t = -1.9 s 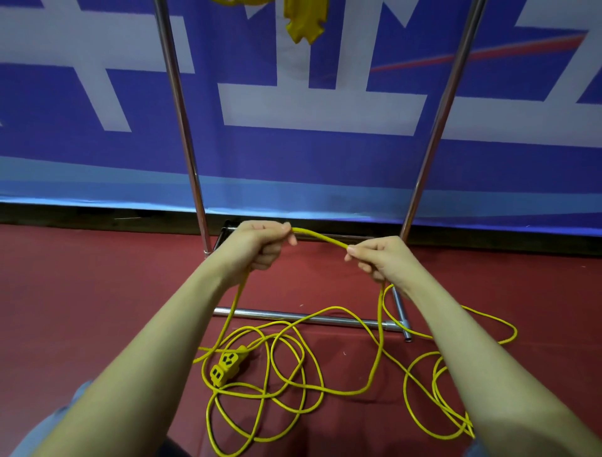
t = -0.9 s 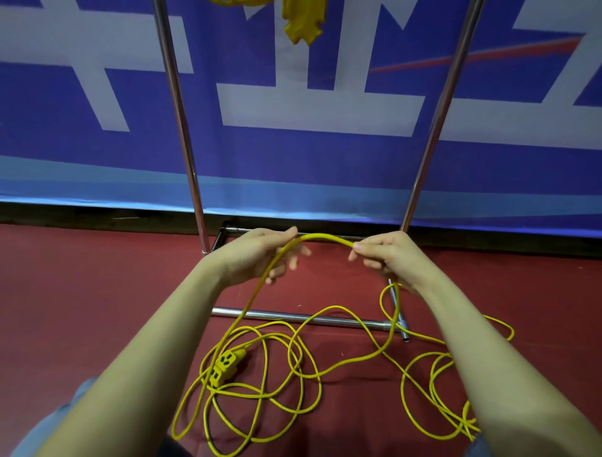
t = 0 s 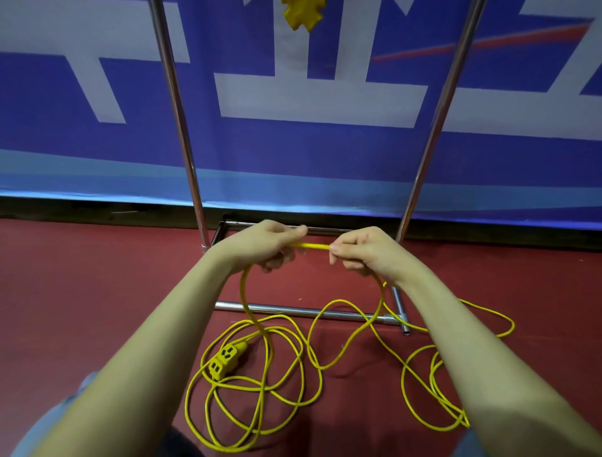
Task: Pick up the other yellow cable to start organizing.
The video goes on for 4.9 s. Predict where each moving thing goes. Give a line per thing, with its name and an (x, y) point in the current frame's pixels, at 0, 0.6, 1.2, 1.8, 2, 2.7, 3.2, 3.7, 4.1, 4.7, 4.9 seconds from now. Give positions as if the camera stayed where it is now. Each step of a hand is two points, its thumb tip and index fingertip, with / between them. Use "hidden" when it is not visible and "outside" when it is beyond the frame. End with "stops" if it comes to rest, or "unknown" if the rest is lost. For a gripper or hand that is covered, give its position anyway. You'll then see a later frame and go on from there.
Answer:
yellow extension cord: (317, 246) (314, 228) (329, 221) (327, 250) (327, 243) (322, 203) (318, 241) (310, 247) (306, 250) (304, 243) (292, 250)
left hand: (309, 228)/(304, 256) (278, 218)/(281, 241) (302, 233)/(315, 243) (321, 248)/(316, 264) (305, 227)/(302, 246) (274, 191)/(283, 201) (310, 232)/(302, 248) (283, 242)/(276, 264) (288, 237)/(283, 252) (289, 240)/(291, 255) (259, 240)/(259, 255)
right hand: (327, 245)/(331, 262) (348, 236)/(351, 257) (351, 216)/(345, 236) (332, 248)/(331, 263) (344, 247)/(341, 263) (340, 244)/(340, 264) (324, 239)/(320, 254) (336, 252)/(335, 267) (323, 259)/(321, 274) (315, 246)/(312, 261) (322, 270)/(322, 282)

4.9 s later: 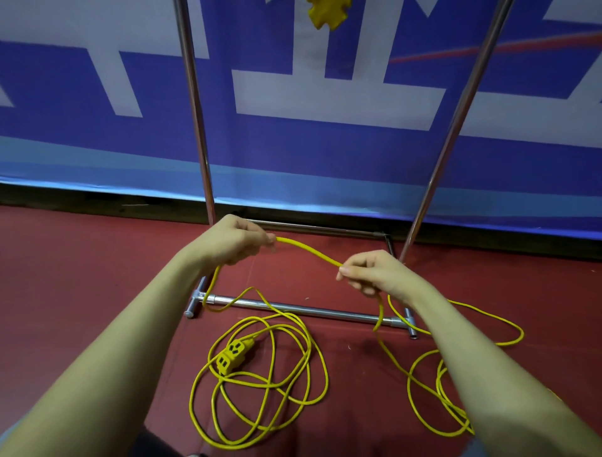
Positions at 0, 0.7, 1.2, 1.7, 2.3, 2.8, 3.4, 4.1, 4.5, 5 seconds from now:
yellow extension cord: (309, 249) (299, 262) (313, 255) (314, 256) (314, 278) (325, 238) (330, 242) (328, 262) (335, 263) (335, 230)
left hand: (276, 237)/(276, 252) (266, 248)/(257, 264) (303, 248)/(304, 264) (289, 262)/(288, 282) (293, 278)/(295, 300) (282, 225)/(285, 241) (304, 231)/(304, 250) (304, 274)/(296, 292) (322, 268)/(326, 290) (309, 231)/(318, 241)
right hand: (337, 269)/(337, 281) (335, 273)/(337, 282) (321, 256)/(318, 270) (336, 264)/(341, 278) (330, 278)/(335, 291) (344, 268)/(343, 284) (348, 258)/(340, 270) (355, 254)/(352, 263) (343, 254)/(339, 262) (346, 248)/(338, 261)

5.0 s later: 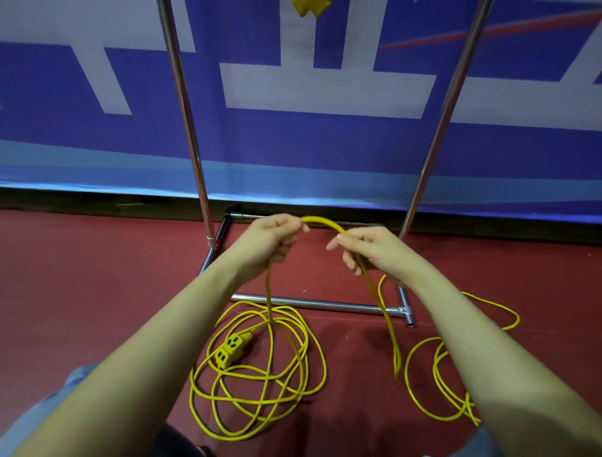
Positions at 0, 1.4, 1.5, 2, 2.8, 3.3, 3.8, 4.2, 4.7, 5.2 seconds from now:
yellow extension cord: (325, 221) (319, 247) (324, 247) (319, 227) (309, 237) (304, 254) (308, 268) (310, 258) (318, 250) (314, 250)
left hand: (299, 222)/(308, 232) (299, 243)/(298, 261) (313, 248)/(315, 262) (280, 232)/(284, 248) (278, 212)/(244, 231) (296, 253)/(291, 266) (294, 256)/(295, 277) (283, 252)/(284, 269) (291, 262)/(293, 284) (304, 255)/(304, 268)
right hand: (336, 238)/(328, 251) (339, 247)/(338, 261) (335, 246)/(333, 259) (353, 242)/(351, 256) (341, 250)/(334, 259) (314, 259)/(309, 269) (326, 266)/(326, 275) (336, 266)/(336, 278) (341, 248)/(340, 260) (323, 243)/(324, 253)

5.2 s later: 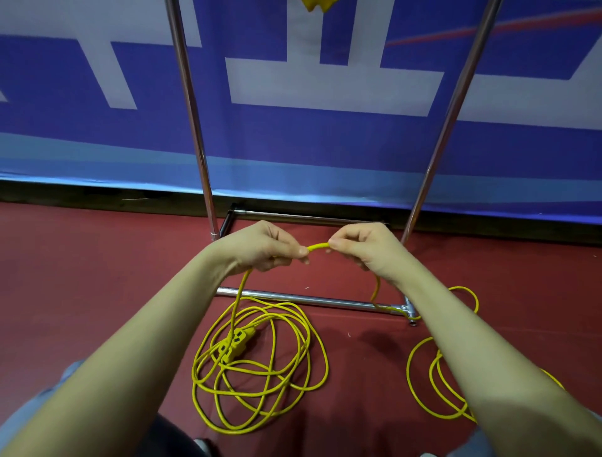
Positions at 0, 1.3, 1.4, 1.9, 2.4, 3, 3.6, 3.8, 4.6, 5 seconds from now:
yellow extension cord: (319, 246) (325, 236) (323, 235) (330, 227) (328, 252) (324, 219) (325, 237) (311, 229) (311, 252) (319, 253)
left hand: (309, 251)/(308, 264) (296, 224)/(302, 240) (289, 223)/(295, 239) (311, 219)/(313, 235) (314, 247)/(316, 262) (281, 225)/(290, 234) (299, 218)/(299, 231) (268, 202)/(263, 220) (288, 233)/(267, 249) (308, 255)/(307, 269)
right hand: (328, 240)/(329, 249) (345, 252)/(345, 269) (350, 253)/(349, 266) (339, 242)/(341, 261) (342, 252)/(343, 263) (368, 236)/(361, 242) (341, 256)/(340, 264) (350, 260)/(353, 275) (337, 266)/(338, 277) (329, 253)/(329, 264)

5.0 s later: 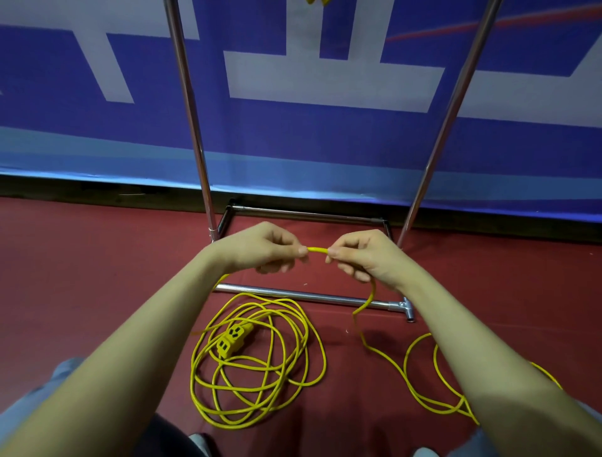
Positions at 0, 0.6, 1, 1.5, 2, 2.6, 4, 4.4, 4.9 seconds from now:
yellow extension cord: (318, 250) (309, 258) (315, 257) (322, 250) (324, 239) (334, 251) (329, 232) (321, 248) (319, 241)
left hand: (307, 251)/(305, 265) (280, 254)/(269, 268) (305, 251)/(300, 267) (301, 239)/(305, 265) (314, 232)/(323, 255) (323, 243)/(325, 255) (319, 220)/(316, 233) (311, 225)/(305, 241) (295, 227)/(290, 240)
right hand: (328, 250)/(328, 260) (337, 269)/(337, 282) (324, 261)/(325, 278) (341, 253)/(352, 272) (333, 231)/(331, 245) (340, 249)/(342, 267) (335, 242)/(329, 254) (340, 256)/(336, 267) (342, 258)/(341, 274)

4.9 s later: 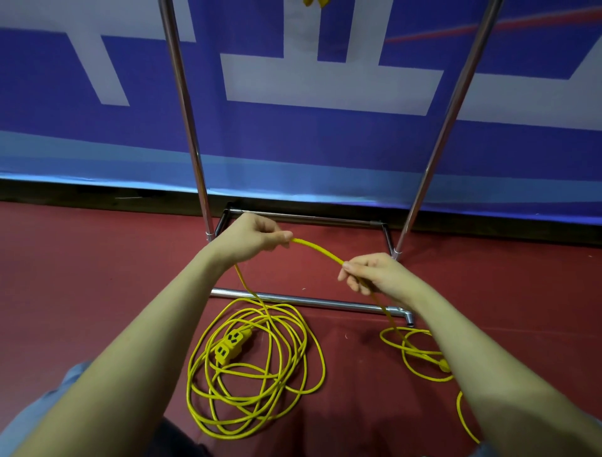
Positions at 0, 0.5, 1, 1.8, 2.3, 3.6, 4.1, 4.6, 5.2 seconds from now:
yellow extension cord: (318, 248) (331, 241) (322, 248) (313, 255) (316, 245) (315, 243) (326, 209) (317, 207) (325, 242)
left hand: (293, 233)/(288, 247) (305, 221)/(305, 237) (305, 241)/(313, 263) (287, 247)/(288, 272) (289, 226)/(287, 246) (285, 221)/(290, 237) (289, 205)/(304, 214) (280, 196)/(294, 208) (305, 247)/(311, 271)
right hand: (341, 265)/(340, 281) (338, 264)/(340, 283) (337, 258)/(337, 271) (336, 258)/(335, 276) (337, 273)/(337, 294) (350, 272)/(347, 269) (344, 244)/(354, 224) (328, 243)/(327, 248) (346, 242)/(338, 231)

